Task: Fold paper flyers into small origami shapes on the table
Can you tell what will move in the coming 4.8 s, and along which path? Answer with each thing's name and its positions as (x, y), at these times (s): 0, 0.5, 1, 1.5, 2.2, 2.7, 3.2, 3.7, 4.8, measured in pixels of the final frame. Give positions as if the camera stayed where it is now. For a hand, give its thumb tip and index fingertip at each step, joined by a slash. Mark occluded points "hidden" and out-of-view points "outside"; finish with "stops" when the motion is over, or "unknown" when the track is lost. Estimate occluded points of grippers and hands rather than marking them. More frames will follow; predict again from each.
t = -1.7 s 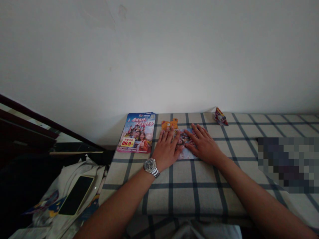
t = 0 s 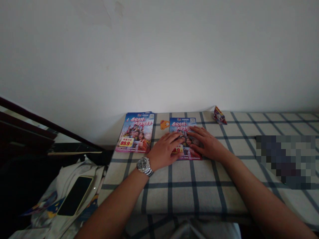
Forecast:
colorful paper flyer: (184, 137) (180, 136) (181, 135) (181, 135) (181, 134) (181, 138) (181, 141) (183, 145) (184, 146)
left hand: (182, 154)/(186, 140) (181, 153)/(184, 138) (184, 161)/(185, 139) (182, 153)/(184, 141) (180, 147)/(182, 143) (178, 142)/(176, 143) (177, 143)/(179, 135) (178, 145)/(181, 136) (175, 143)/(175, 134)
right hand: (191, 146)/(187, 134) (191, 153)/(186, 137) (192, 151)/(186, 137) (192, 156)/(187, 139) (194, 147)/(190, 146) (194, 146)/(191, 141) (192, 144)/(191, 143) (191, 144)/(190, 138) (193, 141)/(192, 135)

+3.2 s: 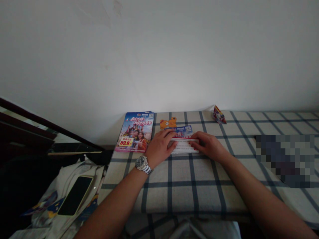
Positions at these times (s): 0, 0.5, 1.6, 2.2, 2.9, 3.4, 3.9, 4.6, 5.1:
colorful paper flyer: (181, 141) (183, 145) stops
right hand: (192, 143)/(191, 142) (191, 143)/(190, 138) (192, 140)/(192, 134) (193, 139)/(194, 136) stops

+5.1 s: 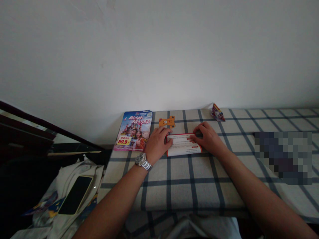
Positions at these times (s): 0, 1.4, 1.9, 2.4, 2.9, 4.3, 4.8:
left hand: (171, 139)/(173, 134) (171, 139)/(172, 133) (171, 139)/(173, 136) (171, 139)/(172, 136) (171, 139)/(172, 136) (172, 139)/(174, 137) (173, 141)/(179, 140)

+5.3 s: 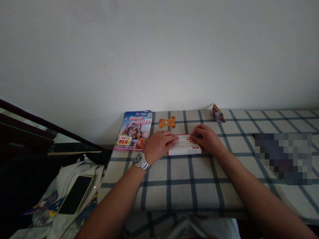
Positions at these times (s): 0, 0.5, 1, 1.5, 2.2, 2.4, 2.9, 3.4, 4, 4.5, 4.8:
left hand: (177, 141)/(179, 140) (180, 146)/(181, 142) (180, 147)/(181, 142) (181, 148)/(181, 142) (181, 148)/(181, 142) (182, 149)/(181, 142) stops
right hand: (192, 137)/(193, 138) (191, 137)/(193, 137) (193, 135)/(192, 137) (195, 137)/(190, 138) (190, 147)/(188, 143) (189, 149)/(188, 143) (189, 151)/(189, 143) (188, 152)/(190, 143) (187, 152)/(190, 143) stops

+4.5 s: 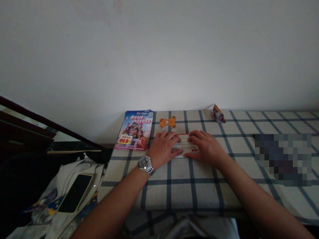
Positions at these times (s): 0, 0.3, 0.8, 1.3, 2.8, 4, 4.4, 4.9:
left hand: (182, 151)/(180, 142) (182, 151)/(180, 142) (183, 151)/(182, 143) (184, 154)/(183, 143) (183, 156)/(182, 142) stops

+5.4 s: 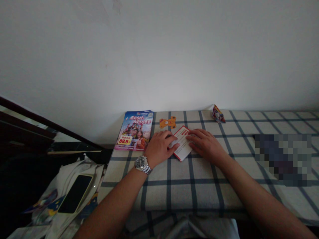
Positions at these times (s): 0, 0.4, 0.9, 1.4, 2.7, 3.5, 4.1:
right hand: (191, 144)/(186, 138) (192, 146)/(184, 138) (191, 144)/(187, 138) (191, 144)/(187, 138) (191, 145)/(187, 139) (196, 141)/(193, 139) (195, 141)/(193, 139)

